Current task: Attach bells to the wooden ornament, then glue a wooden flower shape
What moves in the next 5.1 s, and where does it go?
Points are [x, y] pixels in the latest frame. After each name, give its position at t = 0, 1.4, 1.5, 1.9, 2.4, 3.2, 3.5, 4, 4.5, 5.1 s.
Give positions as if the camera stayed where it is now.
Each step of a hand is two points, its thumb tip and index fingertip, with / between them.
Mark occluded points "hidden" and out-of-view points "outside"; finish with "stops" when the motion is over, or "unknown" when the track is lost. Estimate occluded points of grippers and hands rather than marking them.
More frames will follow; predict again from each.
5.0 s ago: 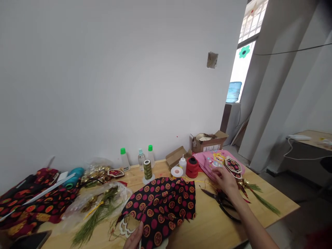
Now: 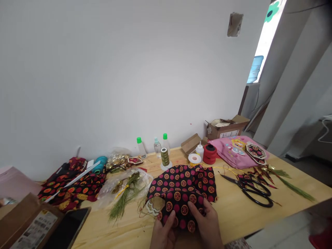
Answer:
black fabric with pink and orange dots: [182, 194] [183, 191] [182, 191] [182, 190] [183, 189] [183, 193] [183, 193] [184, 194] [184, 186] [186, 185]
left hand: [172, 209]/[166, 196] [180, 212]/[168, 196] [179, 213]/[168, 196] [176, 213]/[165, 197] [172, 209]/[167, 198] [172, 198]/[171, 193] [170, 201]/[170, 195] [167, 204]/[161, 196] [190, 218]/[190, 199] [182, 218]/[186, 194]
right hand: [189, 202]/[190, 196] [189, 200]/[190, 193] [191, 198]/[191, 194] [190, 201]/[188, 194] [192, 199]/[192, 192] [189, 204]/[188, 194] [189, 204]/[188, 194] [190, 203]/[187, 198] [190, 204]/[189, 199] [188, 199]/[183, 192]

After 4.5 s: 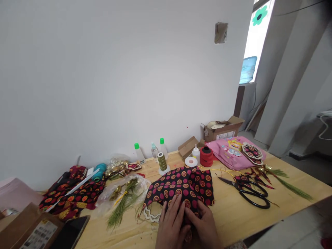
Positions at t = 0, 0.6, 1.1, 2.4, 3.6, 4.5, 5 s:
black fabric with pink and orange dots: [181, 190] [181, 189] [182, 187] [185, 186] [191, 190] [192, 190] [191, 187]
solid wooden flower shape: hidden hidden hidden [163, 191] [178, 206] [180, 205] [177, 206]
left hand: [186, 223]/[186, 203] [179, 223]/[181, 198] [181, 222]/[180, 197] [164, 188]/[165, 178] [168, 207]/[168, 198] [173, 206]/[172, 196] [177, 202]/[173, 193]
right hand: [185, 208]/[186, 203] [182, 203]/[179, 196] [186, 201]/[182, 195] [193, 198]/[187, 191] [183, 197]/[187, 184] [184, 195]/[189, 182] [191, 190]/[193, 178]

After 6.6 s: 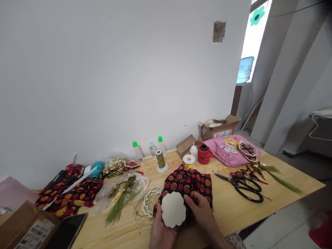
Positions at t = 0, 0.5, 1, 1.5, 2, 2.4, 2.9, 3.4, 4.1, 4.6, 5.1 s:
left hand: [163, 202]/[169, 196] [163, 201]/[169, 194] [165, 201]/[173, 196] [161, 202]/[175, 196] [163, 202]/[174, 197] [161, 203]/[173, 199] [161, 203]/[174, 199] [162, 203]/[174, 199] [165, 202]/[173, 198] [165, 203]/[174, 197] [173, 207]/[174, 197]
right hand: [184, 194]/[190, 204] [188, 195]/[191, 200] [191, 195]/[193, 184] [189, 201]/[190, 184] [192, 197]/[191, 183] [194, 199]/[192, 194] [191, 211]/[191, 215] [189, 205]/[191, 213] [189, 202]/[191, 212] [189, 201]/[192, 211] [192, 201]/[191, 207]

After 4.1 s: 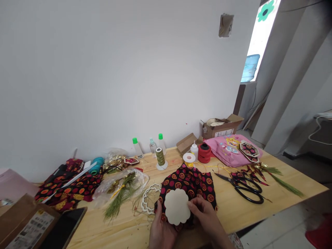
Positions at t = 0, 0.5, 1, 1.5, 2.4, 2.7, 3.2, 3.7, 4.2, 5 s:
solid wooden flower shape: [177, 206] [178, 206] [178, 209] [178, 209] [181, 209] [181, 208] [180, 209] [182, 207] [181, 212] [180, 211]
left hand: [164, 199]/[173, 196] [164, 200]/[173, 195] [172, 204]/[173, 195] [172, 205]/[172, 195] [166, 203]/[175, 196] [162, 205]/[170, 196] [168, 205]/[173, 198] [165, 203]/[176, 196] stops
right hand: [188, 201]/[190, 211] [189, 200]/[191, 210] [191, 199]/[190, 205] [196, 199]/[192, 195] [193, 204]/[193, 195] [193, 204]/[194, 195] [192, 204]/[190, 196] [192, 204]/[194, 212] [190, 204]/[192, 213] [189, 204]/[190, 211]

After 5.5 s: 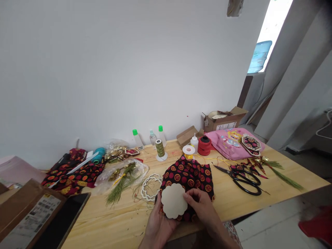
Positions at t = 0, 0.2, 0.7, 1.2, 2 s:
left hand: [162, 192]/[173, 189] [162, 191]/[173, 189] [171, 196]/[173, 191] [168, 193]/[175, 189] [176, 195]/[168, 185]
right hand: [185, 193]/[186, 200] [185, 193]/[186, 200] [188, 193]/[189, 197] [188, 195]/[189, 190] [199, 196]/[198, 192]

